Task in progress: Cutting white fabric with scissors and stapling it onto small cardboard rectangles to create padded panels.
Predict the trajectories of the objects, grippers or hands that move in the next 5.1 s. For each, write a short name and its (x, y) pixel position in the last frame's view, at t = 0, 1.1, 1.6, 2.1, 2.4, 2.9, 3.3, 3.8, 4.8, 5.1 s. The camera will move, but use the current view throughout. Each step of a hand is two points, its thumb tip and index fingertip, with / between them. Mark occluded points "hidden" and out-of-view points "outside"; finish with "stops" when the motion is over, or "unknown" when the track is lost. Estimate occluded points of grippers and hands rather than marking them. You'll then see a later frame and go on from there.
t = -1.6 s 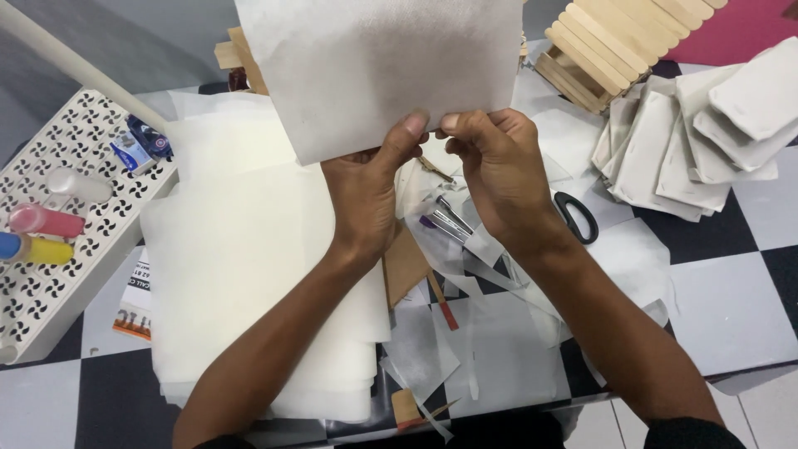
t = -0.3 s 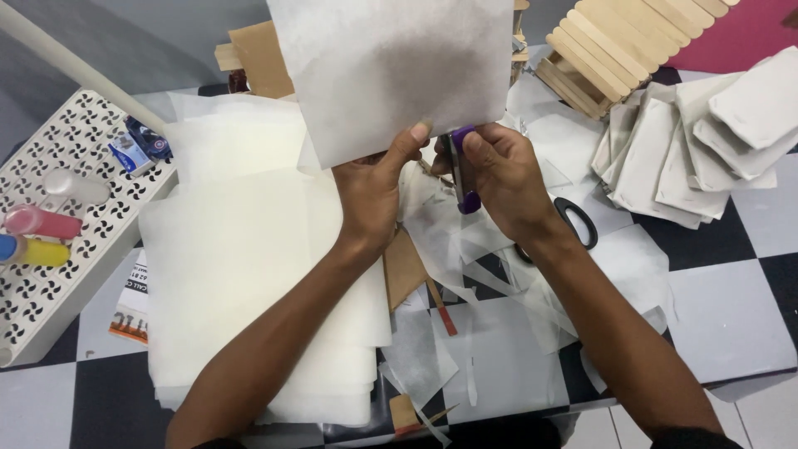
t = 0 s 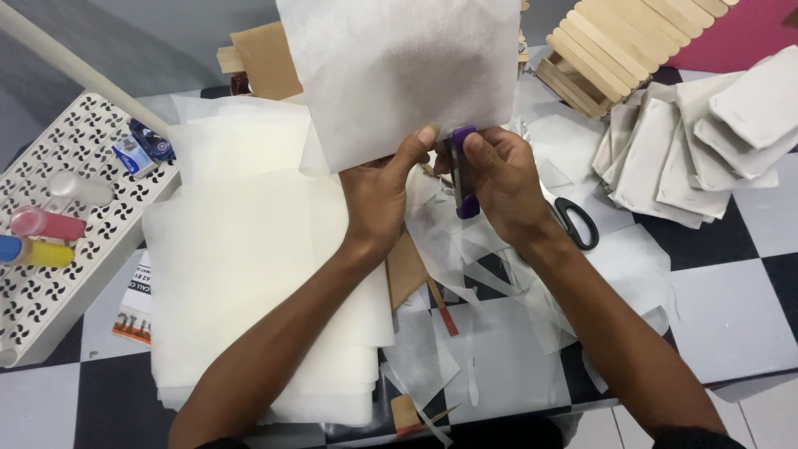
white fabric-wrapped cardboard panel: (405, 72) (384, 71) (423, 75) (417, 63) (484, 83) (451, 88) (458, 97) (483, 72) (369, 73) (364, 71)
purple and silver stapler: (463, 172) (455, 182) (465, 199) stops
black-handled scissors: (565, 218) (565, 218) (565, 218) (565, 218) (565, 218) (565, 218) (565, 218) (565, 218) (539, 193) (543, 197)
left hand: (434, 129)/(421, 124) (418, 116)/(412, 112) (442, 128)/(443, 129) (433, 126)/(429, 125) (453, 146)/(446, 128) (407, 108)/(419, 104) (413, 113)/(421, 111) (442, 138)/(443, 119) (422, 118)/(399, 102) (416, 117)/(400, 99)
right hand: (464, 132)/(444, 143) (437, 195)/(437, 166) (489, 127)/(485, 134) (455, 145)/(459, 127) (525, 100)/(533, 75) (510, 128)/(509, 98) (523, 147)/(515, 128) (535, 116)/(531, 93) (542, 225)/(556, 185) (540, 235)/(562, 198)

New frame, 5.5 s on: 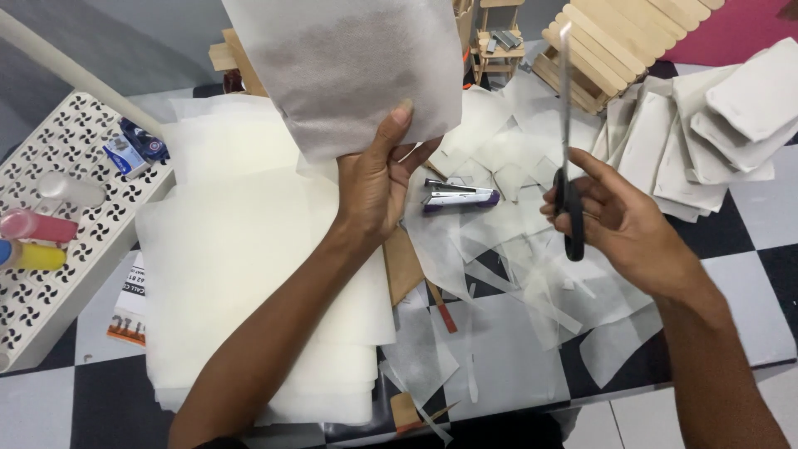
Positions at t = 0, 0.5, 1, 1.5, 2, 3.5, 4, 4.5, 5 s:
white fabric-wrapped cardboard panel: (349, 69) (359, 73) (361, 77) (365, 79) (373, 76) (403, 76) (415, 85) (417, 79) (479, 76)
black-handled scissors: (567, 168) (481, 196) (468, 196) (469, 185) (477, 171) (502, 136) (519, 128) (579, 100) (598, 105)
left hand: (404, 115)/(393, 93) (411, 115)/(404, 98) (413, 116)/(409, 104) (415, 117)/(412, 104) (423, 123)/(419, 111) (448, 141)/(443, 134) (457, 147)/(451, 144) (451, 141)/(444, 137) (463, 139)/(459, 131)
right hand: (567, 214)/(569, 150) (460, 258)/(467, 182) (451, 241)/(451, 186) (455, 229)/(457, 190) (457, 221)/(463, 181) (468, 173)/(479, 137) (484, 162)/(494, 133) (554, 121)/(546, 97) (518, 123)/(541, 77)

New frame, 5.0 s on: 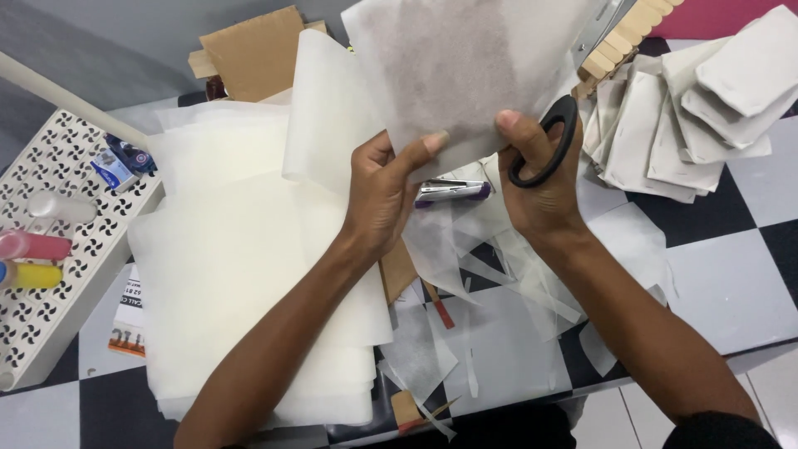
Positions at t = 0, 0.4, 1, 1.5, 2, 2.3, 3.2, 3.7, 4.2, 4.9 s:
white fabric-wrapped cardboard panel: (459, 69) (407, 65) (384, 56) (370, 55) (386, 59) (383, 58) (404, 64) (419, 67) (432, 69) (438, 68)
black-handled scissors: (574, 94) (521, 105) (490, 153) (490, 147) (490, 138) (494, 136) (506, 128) (518, 115) (536, 106) (544, 90)
left hand: (445, 134)/(442, 126) (407, 122)/(396, 112) (382, 104)/(371, 89) (381, 101)/(371, 86) (393, 103)/(384, 91) (397, 105)/(390, 95) (414, 119)/(412, 114) (426, 129)/(423, 124) (438, 134)/(434, 130) (442, 134)/(442, 141)
right hand: (503, 114)/(525, 65) (474, 123)/(490, 84) (470, 209)/(475, 159) (473, 203)/(480, 162) (471, 195)/(479, 154) (473, 193)/(483, 156) (477, 172)/(488, 136) (488, 156)/(497, 126) (510, 136)/(513, 121) (513, 119)/(523, 111)

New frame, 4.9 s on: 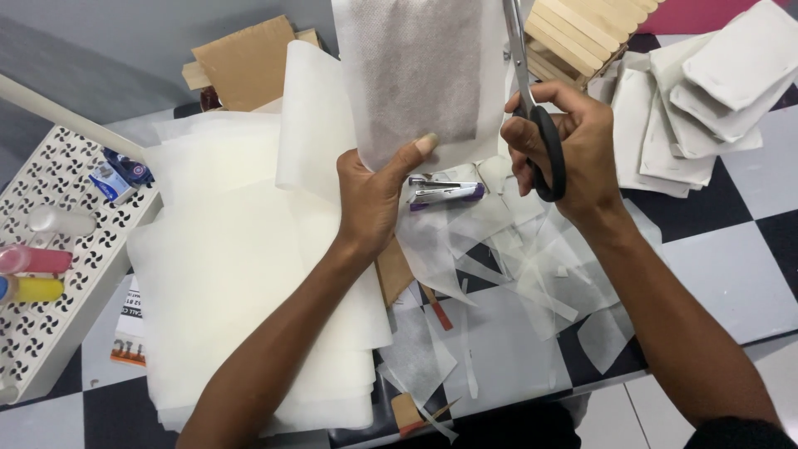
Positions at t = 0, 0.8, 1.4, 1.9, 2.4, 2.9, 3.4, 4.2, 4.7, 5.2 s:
white fabric-wrapped cardboard panel: (424, 75) (386, 76) (409, 75) (439, 80) (458, 73) (439, 71) (456, 69) (454, 72) (441, 77) (431, 74)
black-handled scissors: (526, 94) (497, 148) (496, 176) (490, 177) stops
left hand: (431, 138)/(431, 145) (410, 124)/(405, 122) (420, 131)/(413, 129) (440, 144)/(433, 144) (423, 139)/(431, 158) (419, 136)/(406, 176) (430, 146)/(434, 136) (433, 144)/(441, 149) (431, 142)/(415, 122) (413, 138)/(404, 118)
right hand: (499, 122)/(511, 113) (503, 163)/(499, 125) (520, 179)/(511, 164) (441, 135)/(451, 125) (477, 119)/(474, 97) (503, 105)/(538, 79) (466, 130)/(463, 132) (464, 121)/(465, 117) (452, 130)/(452, 125) (434, 209)/(436, 183)

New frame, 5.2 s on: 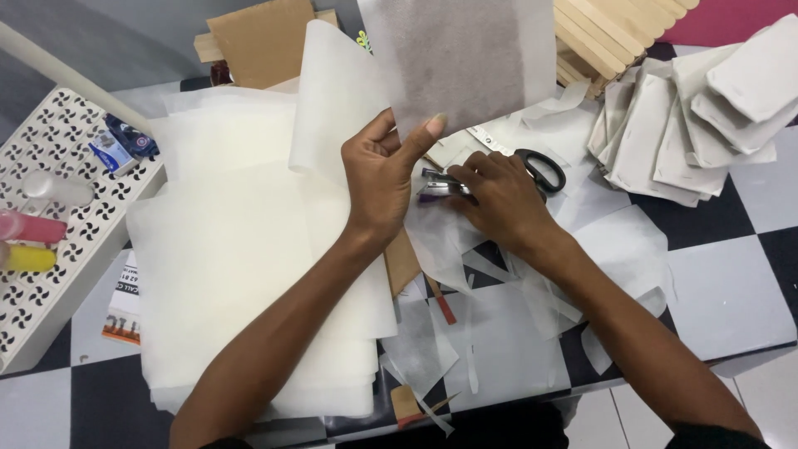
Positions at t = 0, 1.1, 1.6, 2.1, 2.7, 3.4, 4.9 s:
white fabric-wrapped cardboard panel: (461, 60) (485, 67) (486, 68) (471, 71) (500, 193) (517, 138) (517, 138)
purple and silver stapler: (446, 187) (493, 168) (495, 172) (506, 172) (526, 168) (486, 137) (468, 163)
left hand: (437, 124)/(428, 104) (461, 131)/(448, 112) (459, 130)/(447, 113) (459, 133)/(447, 121) (472, 192)/(460, 162) (468, 151)/(468, 129) (469, 160)/(467, 166)
right hand: (446, 201)/(450, 175) (491, 144)/(477, 148) (490, 141)/(479, 150) (502, 129)/(474, 158) (509, 130)/(493, 152) (474, 151)/(464, 113) (477, 151)/(460, 135)

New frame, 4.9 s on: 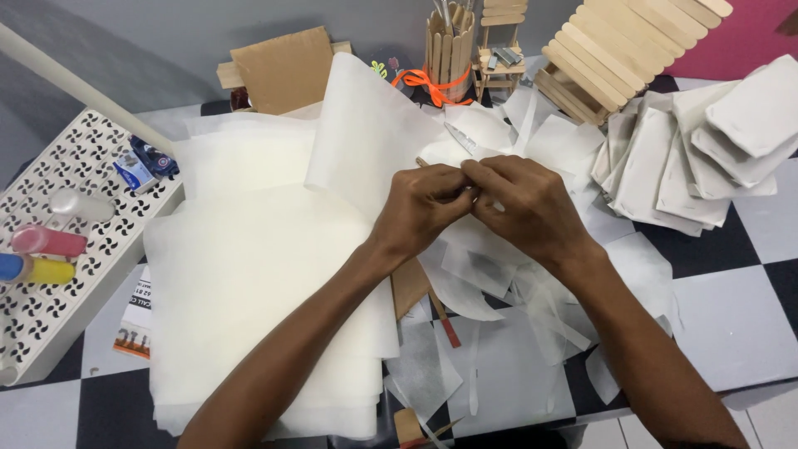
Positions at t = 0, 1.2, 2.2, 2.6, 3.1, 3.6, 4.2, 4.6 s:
purple and silver stapler: (474, 191) (476, 193) (479, 248) (477, 247) (478, 242) (468, 233) (449, 196) (449, 203)
left hand: (475, 187)/(472, 193) (421, 135)/(432, 130) (457, 166)/(464, 158) (457, 163)/(464, 156) (449, 154)/(455, 147) (435, 146)/(442, 137) (470, 174)/(473, 175) (471, 182)/(470, 183)
right hand: (482, 180)/(466, 164) (534, 185)/(511, 180) (477, 198)/(457, 186) (472, 212)/(467, 204) (473, 224)/(472, 217) (470, 219)/(458, 205) (488, 152)/(483, 148) (501, 74)/(497, 56)

